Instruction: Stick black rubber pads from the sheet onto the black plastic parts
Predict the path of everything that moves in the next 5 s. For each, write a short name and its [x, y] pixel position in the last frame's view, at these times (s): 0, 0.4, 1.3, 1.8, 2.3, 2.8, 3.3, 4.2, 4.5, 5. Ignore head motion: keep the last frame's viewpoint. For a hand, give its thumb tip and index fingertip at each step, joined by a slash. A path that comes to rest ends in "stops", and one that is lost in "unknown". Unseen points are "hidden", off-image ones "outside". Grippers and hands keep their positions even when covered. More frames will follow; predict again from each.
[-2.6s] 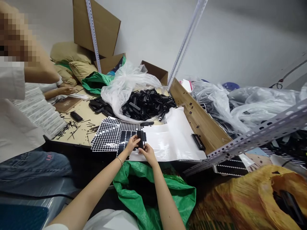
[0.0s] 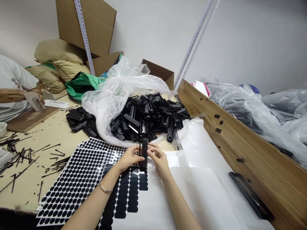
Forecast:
black plastic part: [143, 153] [143, 153] [143, 155] [135, 142] [132, 173] [132, 182] [132, 191] stops
black rubber pad: hidden hidden hidden [142, 185] [141, 189] [138, 180] [135, 181] [135, 188] stops
left hand: [147, 159]/[144, 151] [146, 159]/[143, 151] [146, 161]/[144, 152] [137, 149]/[136, 141] [134, 178]/[132, 163] [133, 187]/[129, 175] [136, 205]/[131, 173] [138, 207]/[133, 183] stops
right hand: [148, 150]/[148, 152] [146, 151]/[146, 153] [142, 154]/[145, 147] [143, 190]/[142, 185] [142, 189]/[142, 193] [143, 184]/[142, 184] [139, 185]/[139, 187] [135, 189]/[133, 192] stops

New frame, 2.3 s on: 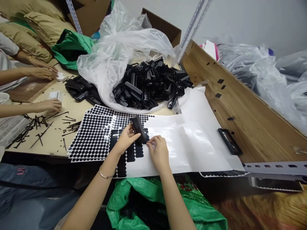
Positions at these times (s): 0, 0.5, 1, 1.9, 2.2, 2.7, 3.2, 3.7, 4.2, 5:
black plastic part: [139, 130] [140, 136] [140, 140] [141, 141] [141, 141] [141, 142] [141, 142] [141, 141] [144, 150] [140, 144]
black rubber pad: [147, 141] [145, 133] [142, 134] [143, 138] [143, 138] [142, 139] hidden hidden hidden hidden
left hand: [141, 133]/[138, 124] [141, 138]/[137, 132] [144, 148]/[139, 130] [146, 149]/[140, 136] [146, 150]/[140, 136] [146, 149]/[140, 136] [146, 149]/[140, 137] [147, 151]/[146, 138] [146, 149]/[147, 134] [139, 135]/[138, 133]
right hand: [148, 141]/[148, 144] [150, 135]/[148, 136] [146, 136]/[146, 138] [143, 139]/[141, 141] [143, 139]/[141, 141] [142, 139]/[141, 141] [141, 139]/[142, 142] [137, 138]/[139, 132] [142, 144]/[144, 127] [139, 141]/[139, 140]

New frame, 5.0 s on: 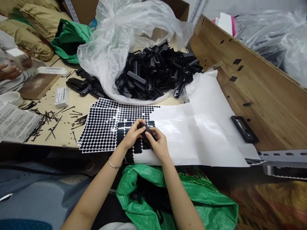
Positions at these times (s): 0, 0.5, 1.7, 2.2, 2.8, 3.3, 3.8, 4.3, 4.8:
black plastic part: hidden hidden [157, 92] [149, 123] [146, 121] [144, 121] [143, 122] [143, 123] [145, 125]
left hand: [145, 125]/[145, 124] [145, 124]/[146, 124] [142, 120]/[147, 121] [145, 124]/[145, 116] [145, 121]/[143, 119] [145, 122]/[141, 120] [145, 123]/[141, 121] [145, 124]/[141, 122] [148, 126]/[143, 123]
right hand: [146, 132]/[146, 131] [149, 132]/[147, 132] [153, 101]/[151, 96] [147, 111]/[150, 116] [151, 111]/[150, 113] [147, 120]/[147, 122] [146, 120]/[146, 123] [146, 122]/[146, 124] [147, 121]/[146, 116]

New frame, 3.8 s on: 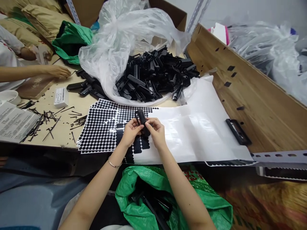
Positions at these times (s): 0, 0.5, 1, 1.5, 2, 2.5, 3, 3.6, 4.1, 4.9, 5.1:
black rubber pad: hidden hidden hidden [151, 128] [151, 128] [151, 125] [153, 122] [153, 124] [161, 122] [149, 119] [149, 120]
left hand: [144, 124]/[140, 122] [145, 125]/[140, 123] [147, 128]/[143, 125] [140, 121]/[137, 119] [141, 121]/[138, 118] [146, 125]/[148, 120] [144, 123]/[147, 121] [147, 126]/[147, 123] [139, 121]/[143, 120] [147, 126]/[143, 125] [148, 125]/[143, 125]
right hand: [146, 122]/[146, 124] [145, 123]/[146, 125] [146, 122]/[145, 117] [152, 123]/[149, 122] [153, 121]/[153, 124] [154, 119]/[154, 123] [155, 120]/[156, 123] [153, 122]/[154, 124] [160, 121]/[161, 122] [149, 120]/[148, 120] [149, 119]/[149, 120]

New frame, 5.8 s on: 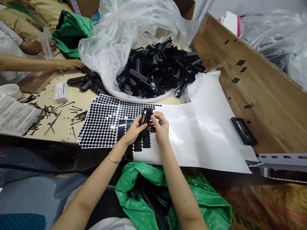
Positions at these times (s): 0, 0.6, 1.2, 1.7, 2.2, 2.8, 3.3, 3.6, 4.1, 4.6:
black plastic part: [146, 121] [145, 121] [145, 122] [145, 122] [146, 123] [147, 125] [147, 124] [144, 121] [142, 127] [148, 134]
black rubber pad: hidden hidden hidden hidden hidden hidden [155, 121] [164, 119] [168, 132] hidden
left hand: [149, 122]/[145, 122] [149, 122]/[144, 122] [149, 122]/[144, 122] [149, 123]/[146, 121] [150, 126]/[149, 121] [149, 127]/[151, 118] [148, 125]/[148, 121] [145, 120]/[146, 116] [144, 121]/[147, 122] [152, 130]/[148, 130]
right hand: [151, 115]/[151, 117] [151, 115]/[149, 116] [151, 114]/[149, 116] [151, 115]/[150, 117] [153, 115]/[161, 110] [147, 121]/[150, 112] [154, 122]/[155, 122] [161, 123]/[162, 122] [161, 128]/[162, 129] [154, 129]/[154, 120]

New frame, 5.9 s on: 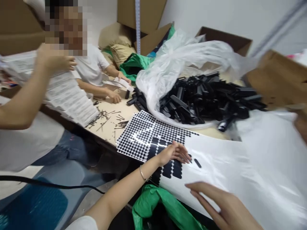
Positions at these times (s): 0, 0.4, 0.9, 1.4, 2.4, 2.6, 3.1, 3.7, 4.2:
black plastic part: hidden [185, 117] [184, 129] [171, 142] [180, 148] [181, 149] [182, 152] [184, 156] [184, 154]
black rubber pad: [198, 163] [198, 163] [198, 163] [190, 155] [184, 148] [185, 149] [184, 151] hidden hidden
left hand: [175, 137]/[186, 152] [182, 143]/[184, 155] [174, 137]/[177, 135] [170, 138]/[173, 139] [183, 149]/[180, 145] [183, 150]/[181, 145] [185, 154]/[182, 148] [186, 158]/[184, 152] [185, 155]/[182, 149]
right hand: [191, 194]/[183, 188] [190, 124]/[186, 121] [187, 134]/[187, 131] [189, 151]/[186, 147] [185, 149]/[184, 151] [186, 148]/[186, 151] [188, 152]/[194, 157] [189, 155]/[184, 150] [186, 166]/[191, 157]

